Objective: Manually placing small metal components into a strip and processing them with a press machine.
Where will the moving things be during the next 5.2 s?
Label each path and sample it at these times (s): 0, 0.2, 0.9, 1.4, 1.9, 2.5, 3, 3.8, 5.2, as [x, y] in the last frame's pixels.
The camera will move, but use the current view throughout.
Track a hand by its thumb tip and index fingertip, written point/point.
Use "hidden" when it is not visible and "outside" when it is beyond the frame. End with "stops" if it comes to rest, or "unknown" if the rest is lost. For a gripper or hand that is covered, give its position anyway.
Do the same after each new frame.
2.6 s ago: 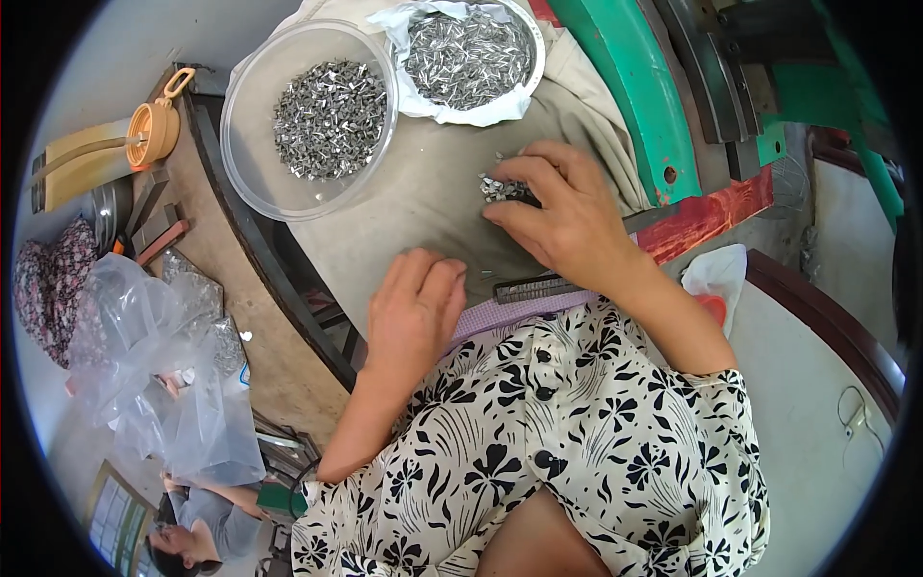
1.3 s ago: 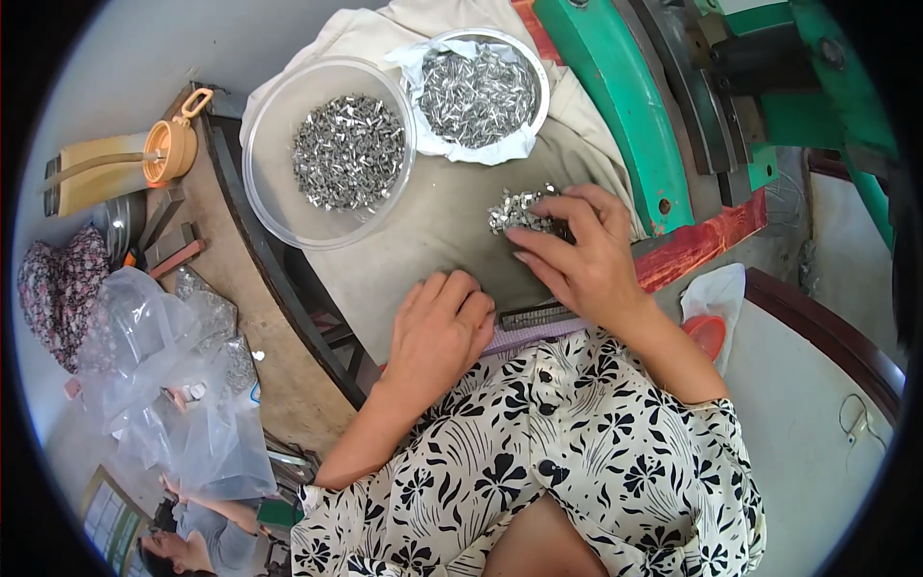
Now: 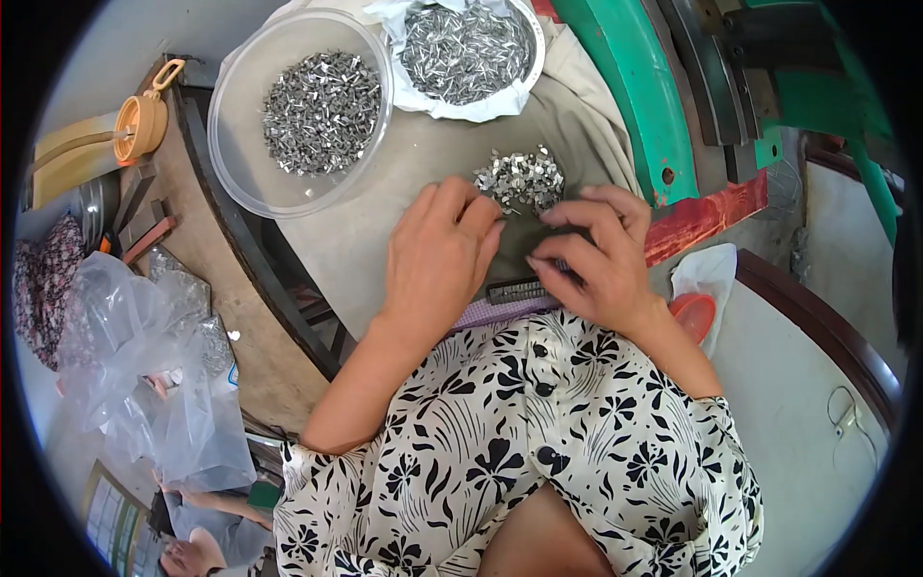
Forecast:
left hand: [492, 228]/[489, 214] [491, 226]/[489, 215] [491, 301]/[491, 287] [498, 310]/[494, 292] [494, 315]/[485, 286] [510, 311]/[506, 294] [520, 308]/[515, 286] [490, 303]/[487, 276] [481, 215]/[479, 203]
right hand: [539, 260]/[548, 253] [538, 296]/[541, 289] [515, 222]/[515, 212] [547, 294]/[547, 284] [506, 213]/[505, 202] [541, 303]/[543, 295] [536, 238]/[533, 226] [535, 242]/[536, 233] [538, 285]/[540, 273]

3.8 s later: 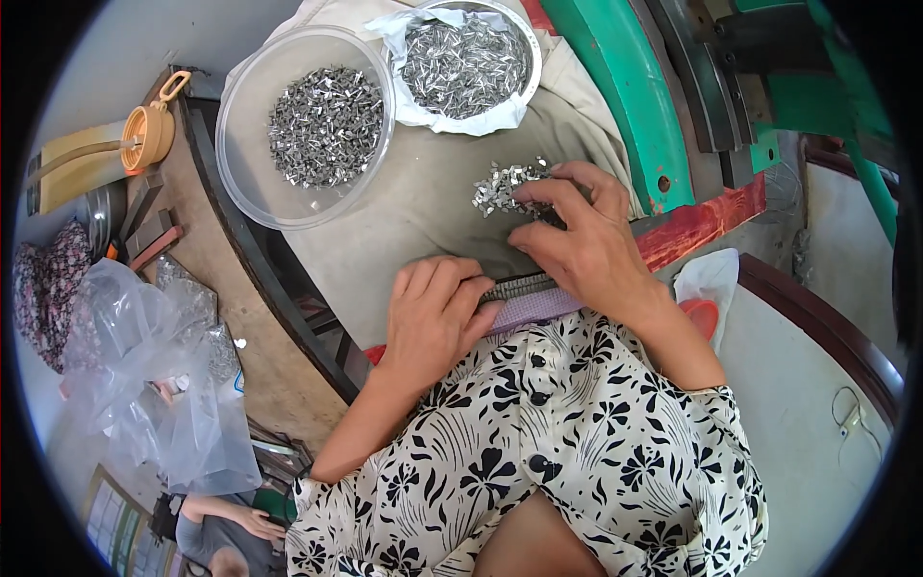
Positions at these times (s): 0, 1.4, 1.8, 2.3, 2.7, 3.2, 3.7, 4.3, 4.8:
left hand: [490, 311]/[486, 285] [479, 225]/[477, 214] [447, 251]/[446, 238] [475, 238]/[471, 226] [505, 310]/[505, 298] [507, 317]/[510, 299] [513, 317]/[512, 304] [489, 267]/[486, 257] [492, 225]/[487, 218]
right hand: [533, 250]/[533, 242] [537, 293]/[538, 281] [503, 234]/[499, 220] [554, 273]/[553, 260] [552, 300]/[545, 284] [541, 282]/[535, 275] [530, 240]/[528, 226] [536, 254]/[541, 244] [533, 262]/[537, 253]

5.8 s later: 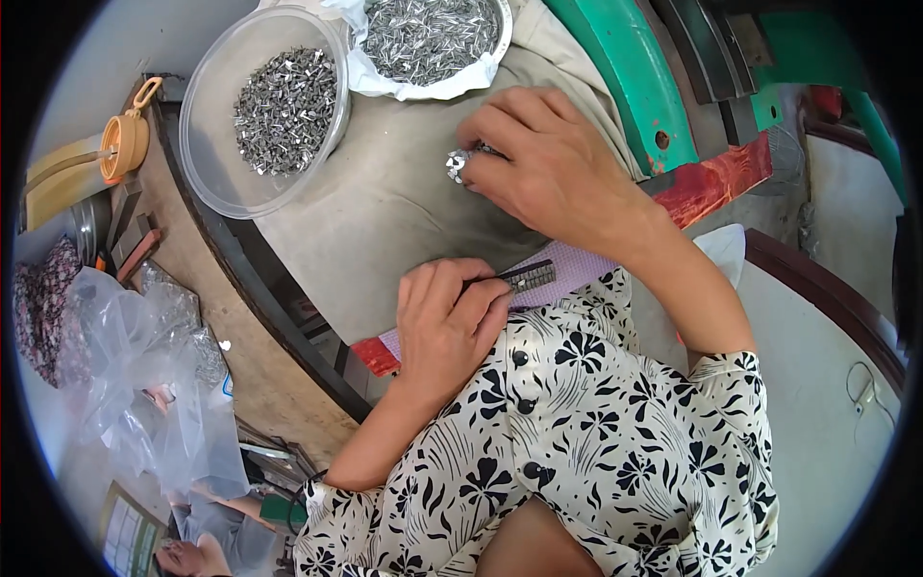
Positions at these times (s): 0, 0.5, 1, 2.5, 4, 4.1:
left hand: [498, 300]/[497, 289] [504, 302]/[499, 286] [499, 309]/[491, 284] [512, 305]/[502, 280] [437, 245]/[439, 226] [432, 247]/[435, 229]
right hand: [489, 182]/[491, 171] [548, 277]/[554, 264] [499, 190]/[499, 175] [486, 188]/[486, 177] [545, 264]/[541, 250] [539, 261]/[534, 247]

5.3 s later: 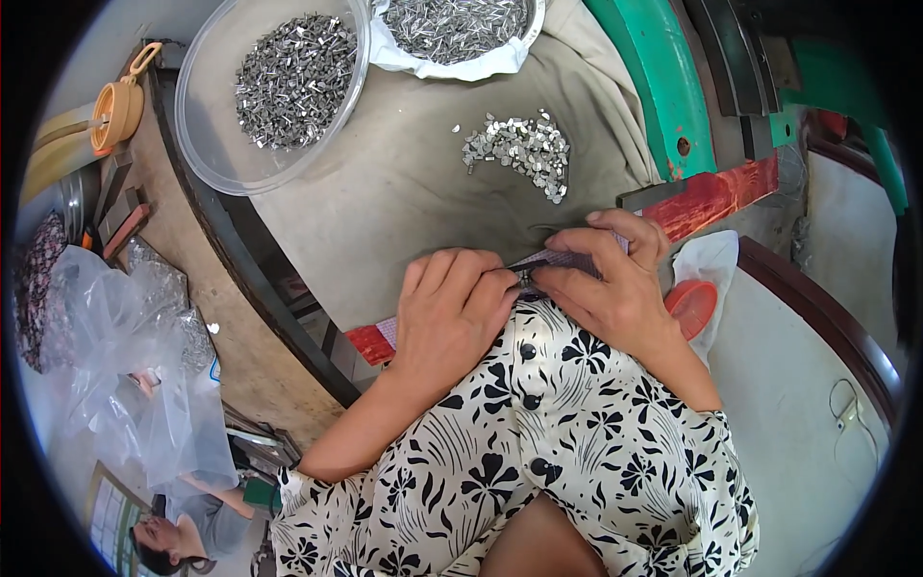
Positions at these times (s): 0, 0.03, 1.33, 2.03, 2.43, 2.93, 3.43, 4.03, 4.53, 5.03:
dark slotted metal strip: [521, 276] [521, 276] [484, 285] [492, 282] [490, 274] [488, 250] [489, 257] stops
pinch of thin metal pins: hidden hidden hidden hidden hidden hidden hidden [432, 60] outside outside
left hand: [504, 295]/[503, 281] [506, 295]/[505, 280] [433, 323]/[439, 293] [431, 317]/[427, 288] [423, 305]/[419, 278] [430, 290]/[421, 260] [442, 283]/[432, 245] [484, 230]/[489, 189] [455, 4]/outside outside
right hand: [553, 290]/[546, 276] [553, 290]/[547, 275] [542, 294]/[536, 282] [552, 290]/[553, 263] [557, 276]/[559, 253] [562, 251]/[563, 221] [473, 65]/[457, 54] [457, 60]/[451, 48] outside outside

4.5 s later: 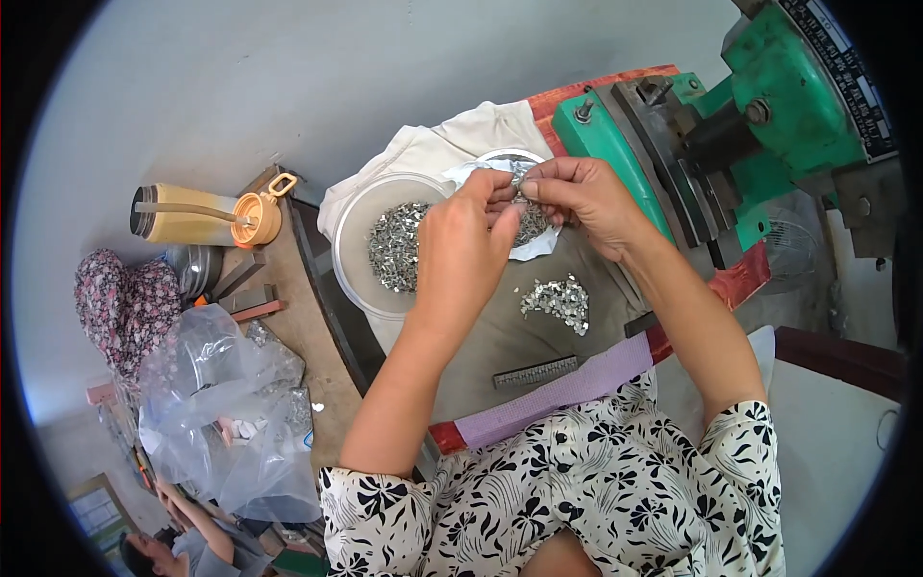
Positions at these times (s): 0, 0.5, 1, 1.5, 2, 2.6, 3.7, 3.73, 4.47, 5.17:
dark slotted metal strip: [535, 372] [535, 372] [535, 372] [535, 372] [535, 372] [524, 376] [516, 389] [517, 389] [519, 380] [523, 377]
pinch of thin metal pins: [519, 190] [520, 189] [520, 180] [518, 205] [539, 333] [520, 363] [499, 376] [500, 376] [503, 373] [508, 371]
left hand: [514, 210]/[503, 183] [505, 197]/[505, 187] [512, 191]/[511, 188] [505, 222]/[502, 206] [506, 272]/[511, 238] [503, 398]/[495, 374] stops
right hand: [519, 190]/[514, 191] [522, 187]/[511, 189] [520, 192]/[511, 188] [523, 200]/[525, 196] [549, 330]/[551, 321] [525, 365]/[528, 357] [512, 376]/[512, 366] [513, 376]/[513, 366] [515, 376]/[517, 366] [525, 374]/[526, 362]

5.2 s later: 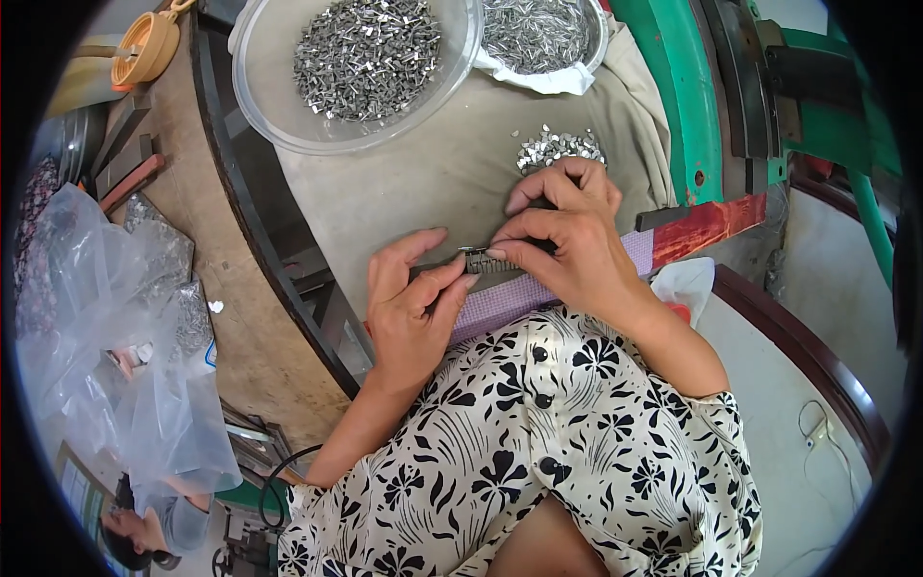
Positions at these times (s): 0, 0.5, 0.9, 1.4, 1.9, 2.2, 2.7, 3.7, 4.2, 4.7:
dark slotted metal strip: [500, 261] [500, 261] [502, 261] [509, 258] [509, 258] [508, 259] [509, 259] [531, 272] stops
pinch of thin metal pins: [479, 250] [481, 250] [483, 249] [509, 248] [515, 246] [499, 248] [500, 248] [505, 247] hidden hidden
left hand: [464, 285]/[458, 262] [463, 284]/[459, 259] [462, 285]/[458, 260] [464, 284]/[458, 261] [460, 284]/[456, 260] [459, 285]/[455, 261] [459, 284]/[454, 260] [466, 299]/[458, 275] [449, 265]/[451, 246] [451, 255]/[451, 244]
right hand: [501, 256]/[506, 239] [509, 255]/[511, 238] [509, 253]/[514, 238] [527, 255]/[529, 235] [533, 252]/[535, 235] [520, 253]/[528, 237] [520, 251]/[527, 234] [533, 252]/[524, 239] [558, 254]/[559, 242] [540, 268]/[543, 255]

